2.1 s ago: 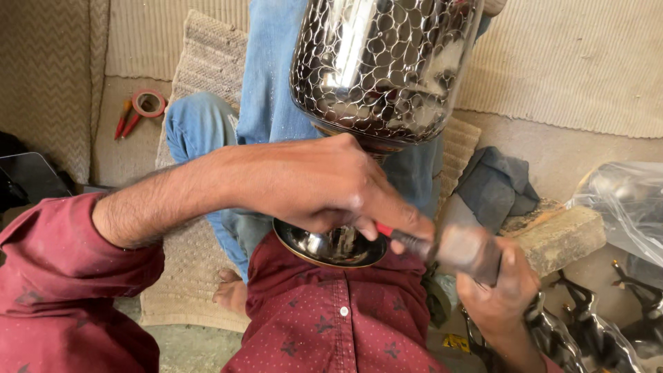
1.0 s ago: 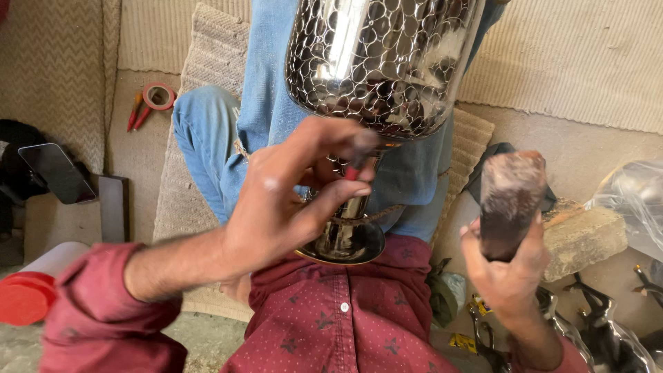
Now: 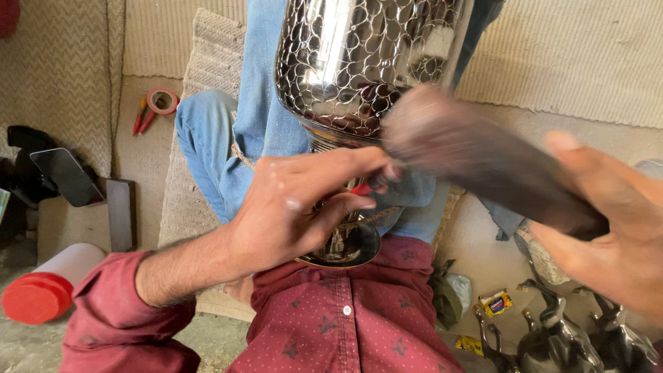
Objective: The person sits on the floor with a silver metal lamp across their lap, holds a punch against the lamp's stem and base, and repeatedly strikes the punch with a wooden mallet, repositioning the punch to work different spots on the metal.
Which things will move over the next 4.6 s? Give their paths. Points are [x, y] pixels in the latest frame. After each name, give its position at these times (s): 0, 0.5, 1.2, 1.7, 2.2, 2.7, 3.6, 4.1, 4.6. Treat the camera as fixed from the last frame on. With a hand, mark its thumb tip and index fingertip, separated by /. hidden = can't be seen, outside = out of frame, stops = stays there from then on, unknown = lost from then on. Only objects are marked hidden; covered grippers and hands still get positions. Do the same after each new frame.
dark wooden mallet: [492, 166] [462, 245] [536, 290] [476, 224] [457, 186] [451, 145] [444, 175] [448, 179] [493, 192]
metal punch with red grip: [371, 183] [403, 236] [408, 235] [412, 217] [390, 191] [317, 171] [332, 182] [340, 188] [393, 190]
left hand: [357, 197]/[384, 156] [331, 224]/[428, 215] [360, 225]/[437, 228] [335, 216]/[423, 190] [346, 202]/[405, 168] [339, 190]/[317, 154] [318, 197]/[307, 163] [345, 194]/[359, 159] [348, 202]/[407, 172]
right hand: [530, 215]/[545, 133] [456, 253]/[508, 241] [452, 253]/[558, 276] [435, 240]/[485, 225] [471, 217]/[520, 178] [502, 199]/[505, 131] [536, 223]/[487, 157] [510, 217]/[504, 150] [458, 235]/[506, 188]

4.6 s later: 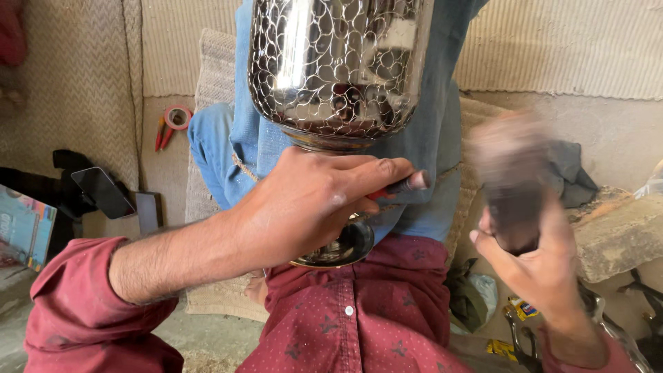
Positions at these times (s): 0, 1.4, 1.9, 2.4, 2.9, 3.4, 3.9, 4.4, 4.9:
dark wooden mallet: [512, 184] [434, 193] [624, 112] outside [397, 125] [398, 108] [417, 148] [481, 132] [492, 209]
metal punch with red grip: [396, 188] [302, 207] [332, 173] [356, 183] [323, 193] [314, 186] [335, 185] [358, 183] [397, 211]
silver patterned metal lamp: [338, 85] [359, 81] [346, 89] stops
left hand: [352, 202]/[408, 168] [295, 211]/[310, 194] [350, 200]/[329, 151] [356, 201]/[364, 149] [350, 205]/[308, 179] [346, 199]/[293, 173] [346, 203]/[303, 186] [358, 199]/[354, 167] [355, 230]/[421, 183]
right hand: [477, 232]/[525, 179] [384, 252]/[406, 208] [495, 242]/[602, 158] [551, 186]/[580, 140] [544, 165]/[428, 88] [538, 125]/[429, 75] [559, 161]/[434, 106] [590, 178]/[534, 88] [509, 236]/[533, 199]

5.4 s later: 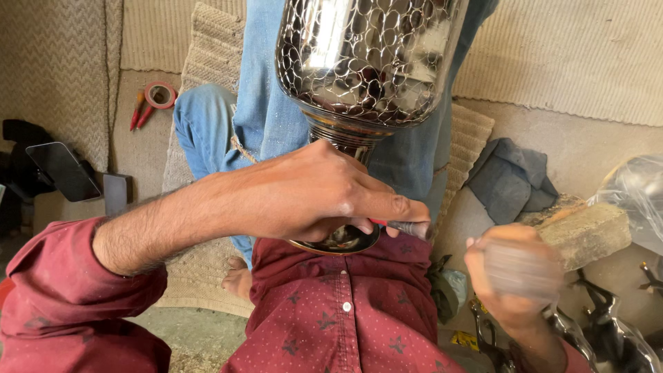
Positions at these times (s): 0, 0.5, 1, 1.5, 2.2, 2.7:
dark wooden mallet: [518, 269] [465, 165] [398, 176] [389, 155] [424, 160] [446, 181]
metal punch with red grip: [402, 226] [307, 181] [298, 184] [291, 187] [325, 184] [353, 182]
left hand: [336, 224]/[427, 213] [328, 195]/[294, 158] [307, 206]/[270, 164] [312, 194]/[263, 169] [322, 195]/[313, 160] [343, 198]/[370, 156]
right hand: [472, 241]/[487, 242] [494, 191]/[516, 162] [507, 203]/[420, 152] [534, 204]/[429, 140] [515, 204]/[475, 134] [488, 216]/[490, 166]

